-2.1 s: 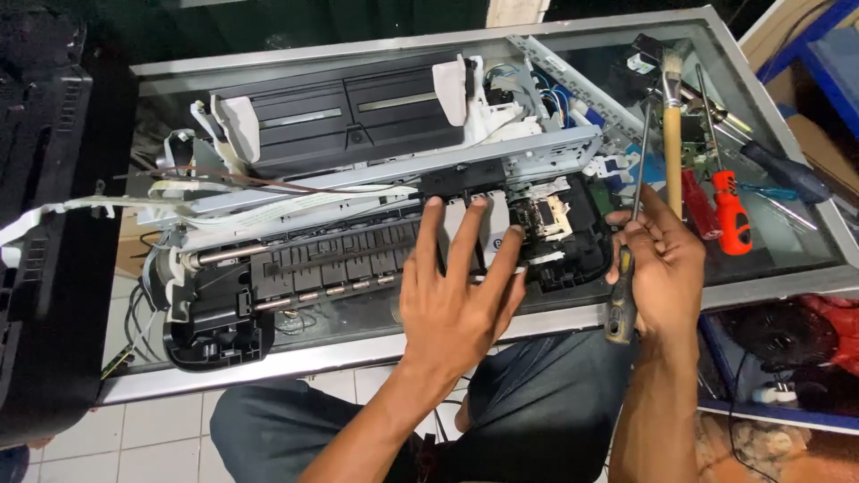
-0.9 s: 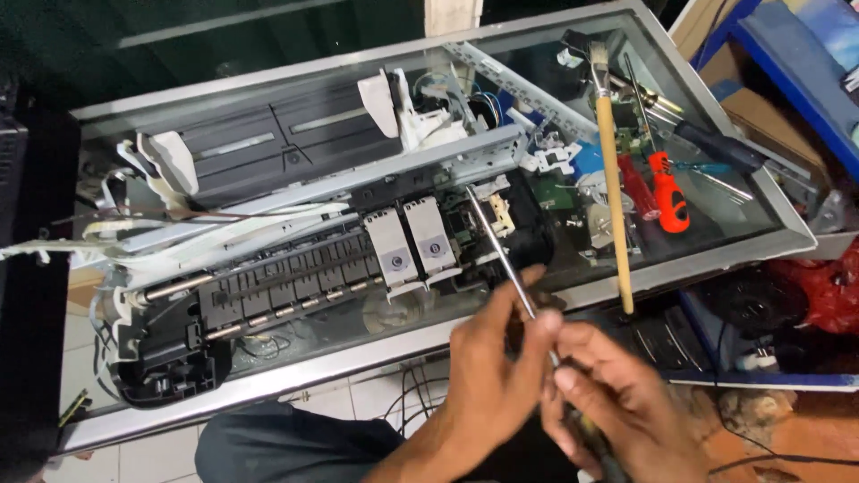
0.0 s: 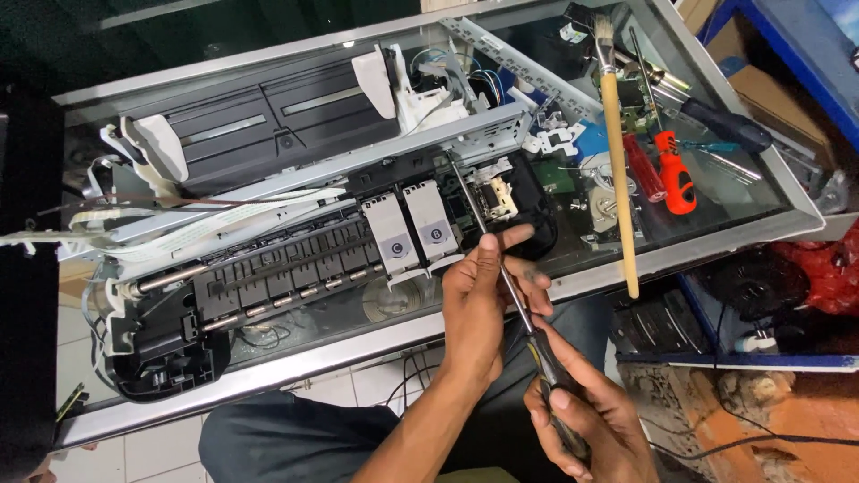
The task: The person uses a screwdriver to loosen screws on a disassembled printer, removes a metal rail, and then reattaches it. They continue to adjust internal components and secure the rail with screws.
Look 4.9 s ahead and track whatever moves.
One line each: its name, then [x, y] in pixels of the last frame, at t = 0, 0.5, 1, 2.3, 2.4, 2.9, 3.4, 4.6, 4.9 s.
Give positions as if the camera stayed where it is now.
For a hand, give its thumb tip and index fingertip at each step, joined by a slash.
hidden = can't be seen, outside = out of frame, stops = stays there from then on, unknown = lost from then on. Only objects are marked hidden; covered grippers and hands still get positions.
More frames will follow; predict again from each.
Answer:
left hand: [490, 236]/[535, 234] [502, 247]/[540, 260] [523, 259]/[552, 260] [507, 265]/[549, 252] [514, 270]/[539, 253] [521, 277]/[537, 263] [528, 274]/[541, 265] [509, 250]/[540, 258] [507, 251]/[538, 260]
right hand: [557, 387]/[539, 321] [539, 384]/[555, 337] [554, 370]/[568, 333] [564, 397]/[560, 341] [543, 388]/[568, 336] [556, 384]/[563, 340] [561, 381]/[567, 340] stops

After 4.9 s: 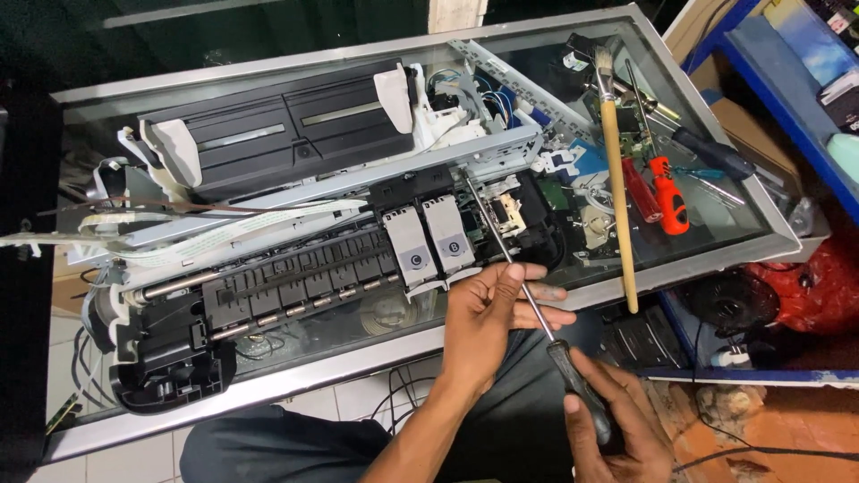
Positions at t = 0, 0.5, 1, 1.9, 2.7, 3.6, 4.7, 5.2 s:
long black-handled screwdriver: [537, 311] [536, 317] [528, 316] [522, 314] [523, 316] [525, 317] [521, 323] [560, 340]
left hand: [519, 267]/[546, 276] [534, 273]/[548, 279] [514, 269]/[547, 274] [519, 278]/[536, 295] [514, 277]/[542, 293] [537, 280]/[551, 290] [527, 292]/[560, 299] [536, 273]/[562, 252]
right hand: [570, 392]/[574, 351] [558, 394]/[568, 363] [547, 407]/[553, 354] [575, 381]/[523, 359] [557, 396]/[550, 349] [536, 404]/[567, 351] [547, 395]/[546, 348] [578, 448]/[581, 383]

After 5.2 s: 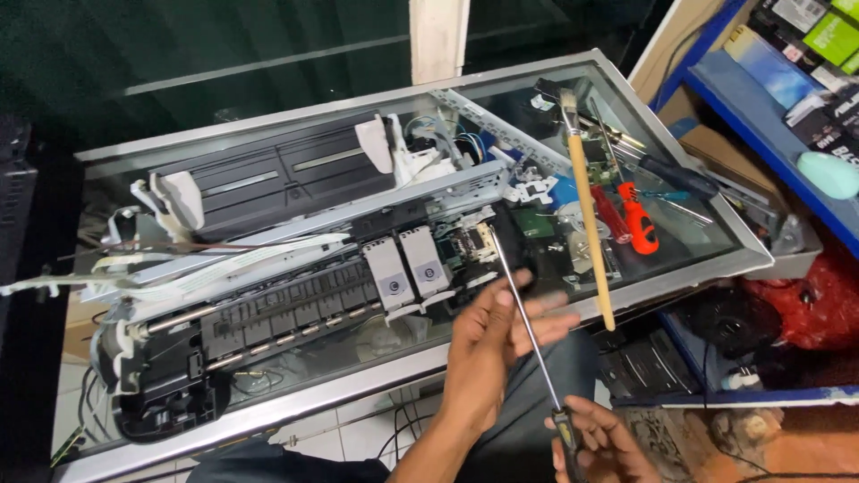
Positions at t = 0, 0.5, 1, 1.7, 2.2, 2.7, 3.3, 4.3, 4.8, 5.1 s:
long black-handled screwdriver: [540, 360] [554, 374] [702, 311] [661, 212] [644, 207] stops
left hand: [505, 293]/[532, 273] [520, 250]/[537, 250] [539, 230]/[551, 230] [551, 236]/[566, 213] [323, 390]/[317, 361] [184, 332]/[210, 290] [162, 329]/[180, 321] [161, 324]/[160, 313] [201, 312]/[188, 288] [192, 307]/[208, 267]
right hand: [569, 471]/[570, 404] [587, 460]/[565, 417] [703, 382]/[718, 347] [671, 248]/[679, 217] [688, 253]/[715, 230] [376, 318]/[434, 236] [385, 295]/[420, 243] [379, 294]/[421, 249] stops

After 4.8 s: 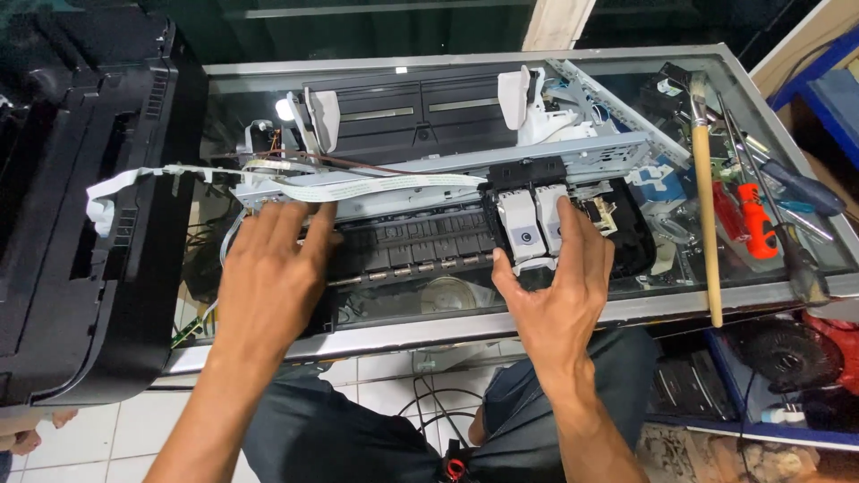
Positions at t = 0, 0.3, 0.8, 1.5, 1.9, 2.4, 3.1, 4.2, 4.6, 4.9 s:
metal rail with ink cartridge carriage and ribbon cable: [454, 197] [452, 197] [455, 202] [466, 209] [469, 221] [471, 226] [473, 228] [477, 222] [504, 143] [457, 100]
left hand: [329, 231]/[325, 204] [321, 225]/[344, 187] [318, 232]/[343, 199] [342, 228]/[352, 194] [374, 247]/[386, 216] [396, 249]/[393, 253] [376, 253]/[369, 267] [408, 278]/[377, 248] [368, 204]/[366, 167] [346, 165]/[351, 117]
right hand: [502, 242]/[563, 205] [504, 243]/[562, 206] [501, 247]/[561, 207] [509, 255]/[574, 216] [513, 276]/[591, 236] [494, 289]/[556, 244] [526, 284]/[595, 241] [540, 277]/[609, 237] [543, 209]/[625, 144] [510, 143]/[568, 74]

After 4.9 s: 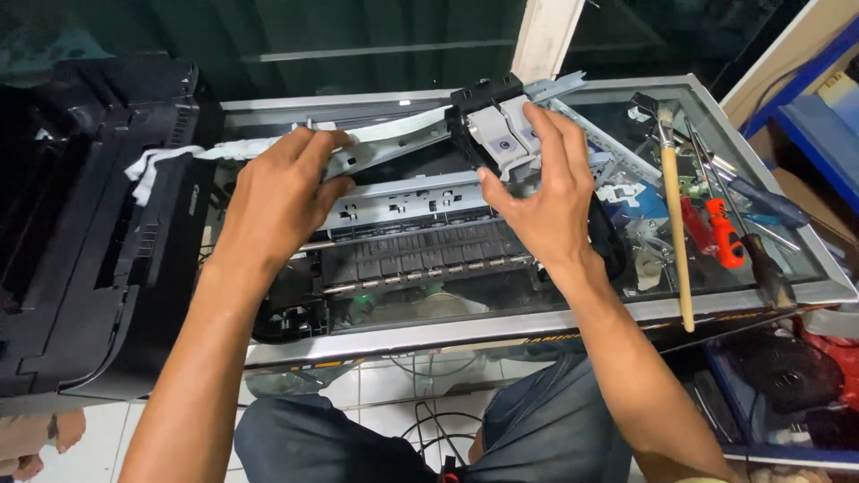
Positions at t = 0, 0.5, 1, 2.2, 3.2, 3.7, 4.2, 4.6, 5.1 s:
perforated metal strip with barcode label: [611, 145] [611, 145] [611, 145] [611, 145] [611, 145] [604, 135] [598, 131] [606, 128] [669, 99]
left hand: [343, 185]/[346, 143] [331, 186]/[341, 143] [317, 178]/[322, 146] [548, 276]/[542, 243] [544, 284]/[538, 243] stops
right hand: [485, 164]/[528, 105] [471, 178]/[518, 118] [467, 181]/[511, 114] [639, 258]/[640, 243] [634, 180]/[652, 171] [643, 173]/[633, 173] [608, 171]/[632, 169] [618, 158]/[624, 147] [702, 143]/[691, 139]

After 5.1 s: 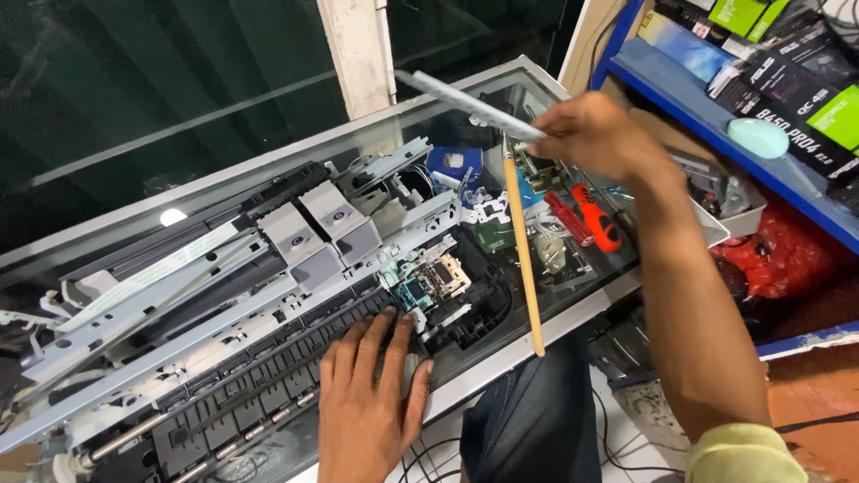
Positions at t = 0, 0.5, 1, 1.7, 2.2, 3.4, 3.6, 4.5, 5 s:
perforated metal strip with barcode label: [490, 114] [435, 311] outside outside outside outside outside outside outside
left hand: [428, 365]/[409, 318] [394, 412]/[381, 367] [337, 482]/outside outside/[320, 481] outside outside outside [333, 473]/[350, 448] outside
right hand: [538, 146]/[529, 143] [586, 363]/[569, 290] [451, 457]/[428, 412] outside/[443, 468] [462, 477]/[458, 468] [456, 444]/[440, 429] [464, 459]/[466, 417] [462, 456]/[425, 383] [452, 352]/[422, 306]

